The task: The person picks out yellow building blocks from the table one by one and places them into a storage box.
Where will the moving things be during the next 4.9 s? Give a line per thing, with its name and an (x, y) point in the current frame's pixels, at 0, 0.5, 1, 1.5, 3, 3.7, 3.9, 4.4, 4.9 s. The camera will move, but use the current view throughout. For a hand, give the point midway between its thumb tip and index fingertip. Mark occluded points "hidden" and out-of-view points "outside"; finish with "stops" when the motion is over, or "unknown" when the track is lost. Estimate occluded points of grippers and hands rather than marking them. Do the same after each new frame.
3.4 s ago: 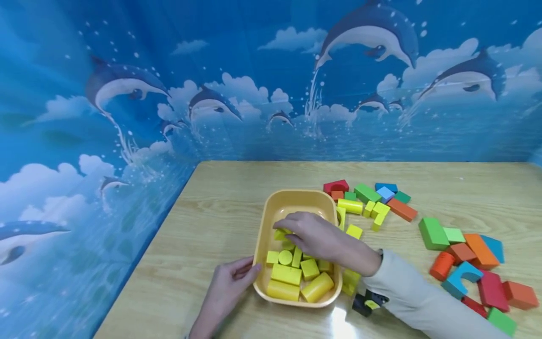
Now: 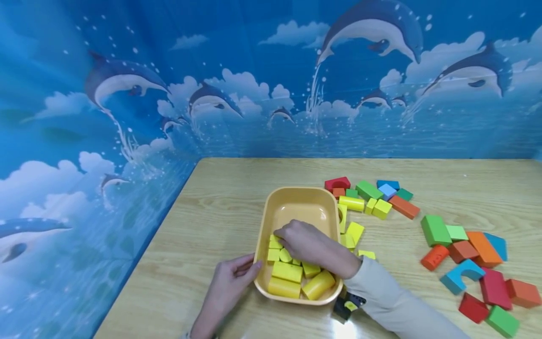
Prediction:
yellow cylinder block: (351, 203) (351, 203) (349, 204) (344, 188) (283, 230) stops
small yellow arch block: (352, 277) (352, 277) (352, 277) (352, 277) (352, 277) (352, 277) (355, 275) (336, 220) (307, 226)
right hand: (278, 243) (331, 197) (351, 208) (345, 193) (329, 206) (355, 266) (356, 267) (344, 218) (316, 227)

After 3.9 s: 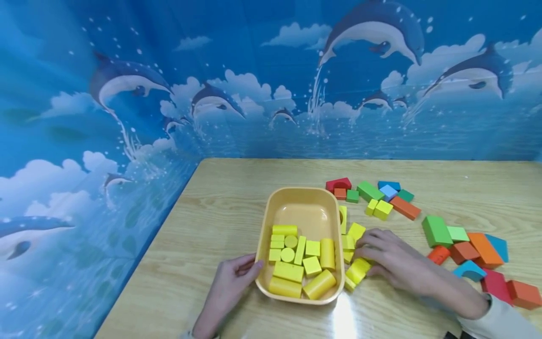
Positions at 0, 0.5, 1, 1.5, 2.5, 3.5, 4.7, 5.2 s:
small yellow arch block: (357, 273) (337, 219) (309, 226) (311, 233) stops
small yellow rectangular block: (369, 257) (369, 257) (369, 257) (369, 257) (380, 257) (327, 223) (327, 231) (327, 231)
yellow cube block: (383, 210) (383, 210) (383, 210) (383, 210) (383, 210) (383, 210) (383, 210) (350, 192)
right hand: (358, 267) (345, 218) (317, 227) (318, 228) (368, 260) (325, 228) (382, 212) (354, 197)

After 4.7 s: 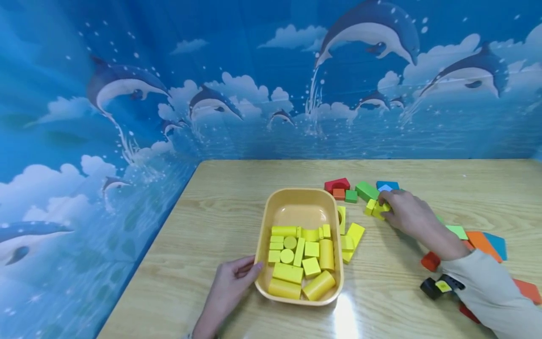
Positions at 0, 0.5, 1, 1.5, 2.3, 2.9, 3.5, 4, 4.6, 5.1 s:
yellow cube block: (381, 210) (348, 192) (321, 219) stops
long flat yellow block: (353, 240) (353, 240) (353, 240) (353, 240) (360, 247) (367, 219) (290, 218) (294, 222) stops
yellow cube block: (346, 243) (346, 243) (346, 243) (346, 243) (346, 243) (346, 243) (346, 243) (346, 243) (346, 243) (356, 229)
right hand: (380, 212) (352, 197) (317, 220) (325, 204) (364, 245) (371, 221) (299, 219) (307, 221) (346, 213) (353, 225)

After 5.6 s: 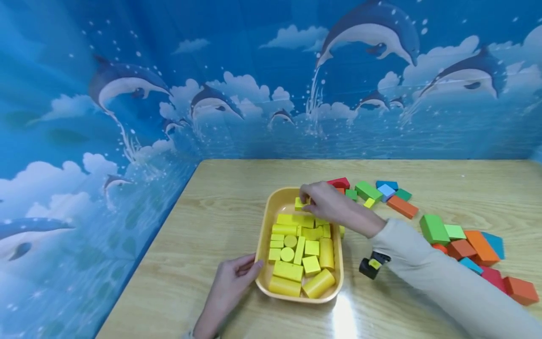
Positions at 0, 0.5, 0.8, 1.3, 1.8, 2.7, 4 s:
yellow cube block: (302, 203) (286, 209) stops
large yellow arch block: (342, 230) (342, 230) (342, 230) (342, 230) (340, 219) (306, 204) (304, 208)
right hand: (303, 207) (290, 212) (299, 207) (342, 218) (338, 218) (306, 198) (361, 198)

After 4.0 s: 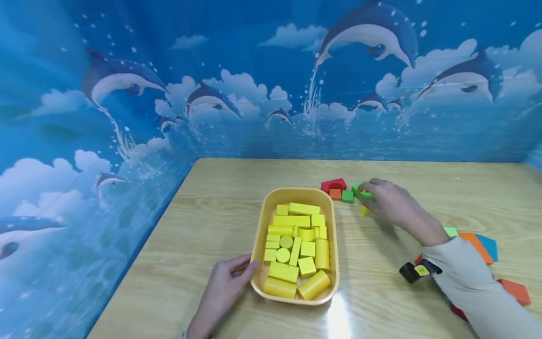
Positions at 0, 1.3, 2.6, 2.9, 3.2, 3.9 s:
small yellow rectangular block: (365, 209) (317, 211) hidden hidden hidden (318, 213)
right hand: (358, 199) (320, 202) (320, 210) stops

